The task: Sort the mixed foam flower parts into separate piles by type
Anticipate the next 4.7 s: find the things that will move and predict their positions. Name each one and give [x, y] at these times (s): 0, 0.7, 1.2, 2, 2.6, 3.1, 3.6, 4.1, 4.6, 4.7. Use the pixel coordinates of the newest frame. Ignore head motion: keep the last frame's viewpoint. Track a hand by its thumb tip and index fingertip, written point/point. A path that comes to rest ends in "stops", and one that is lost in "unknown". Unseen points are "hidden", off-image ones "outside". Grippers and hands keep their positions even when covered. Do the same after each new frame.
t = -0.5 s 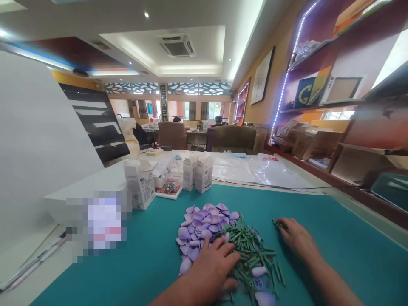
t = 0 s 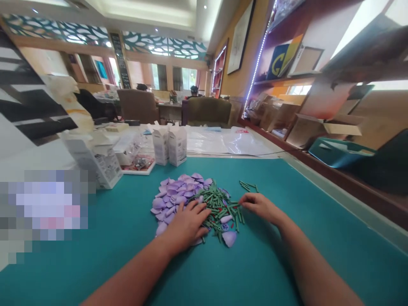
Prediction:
green foam stem: [242, 215] [249, 194] hidden hidden hidden hidden hidden hidden hidden hidden
green foam stem: [237, 224] [237, 224] [237, 224] [237, 224] [237, 224] [236, 225] [246, 188] hidden hidden hidden
right hand: [243, 204]/[239, 206] [252, 198]/[246, 197] [236, 201]/[232, 199] [242, 187]/[240, 187] [249, 188]/[247, 189] [235, 226]/[226, 194] [248, 192]/[245, 192] [232, 204]/[234, 206] stops

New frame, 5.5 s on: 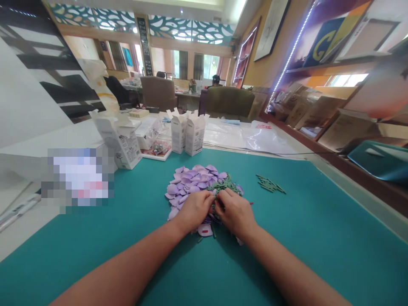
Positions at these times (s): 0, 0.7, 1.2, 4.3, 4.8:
left hand: [212, 197]/[211, 209] [209, 200]/[207, 201] [215, 202]/[209, 203] unknown

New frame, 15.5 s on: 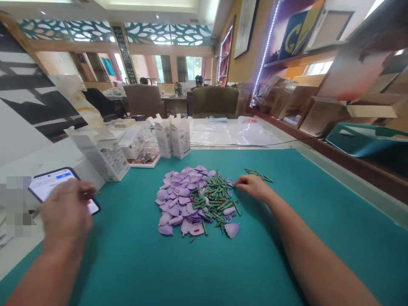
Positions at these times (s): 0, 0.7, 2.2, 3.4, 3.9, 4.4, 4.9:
right hand: [240, 186]/[237, 189] [256, 190]/[251, 186] [217, 208]/[214, 206] [258, 176]/[257, 174] [235, 202]/[223, 203] [232, 207]/[225, 207] [229, 205]/[225, 208]

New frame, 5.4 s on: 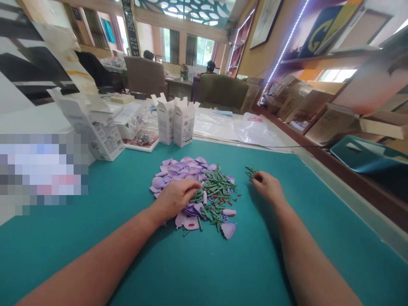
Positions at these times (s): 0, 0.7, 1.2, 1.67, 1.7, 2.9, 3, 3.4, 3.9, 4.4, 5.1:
green foam stem: hidden hidden [224, 205] [257, 196] [257, 197] [259, 199] [259, 199] hidden hidden hidden hidden
left hand: [196, 190]/[201, 191] [202, 203]/[206, 204] [203, 214]/[204, 215] [200, 224]/[202, 223] [200, 223]/[202, 221] [202, 204]/[201, 204] [203, 204]/[204, 201] [202, 204]/[204, 203] [202, 204]/[203, 204] [200, 200]/[201, 201] [199, 197]/[200, 199]
right hand: [253, 180]/[251, 180] [229, 205]/[227, 210] [231, 204]/[228, 206] [258, 179]/[258, 181] [257, 179]/[257, 180] [216, 207]/[212, 207] [219, 202]/[214, 201] [257, 177]/[255, 176] [247, 188]/[242, 188] [253, 177]/[248, 175] [205, 226]/[207, 224]

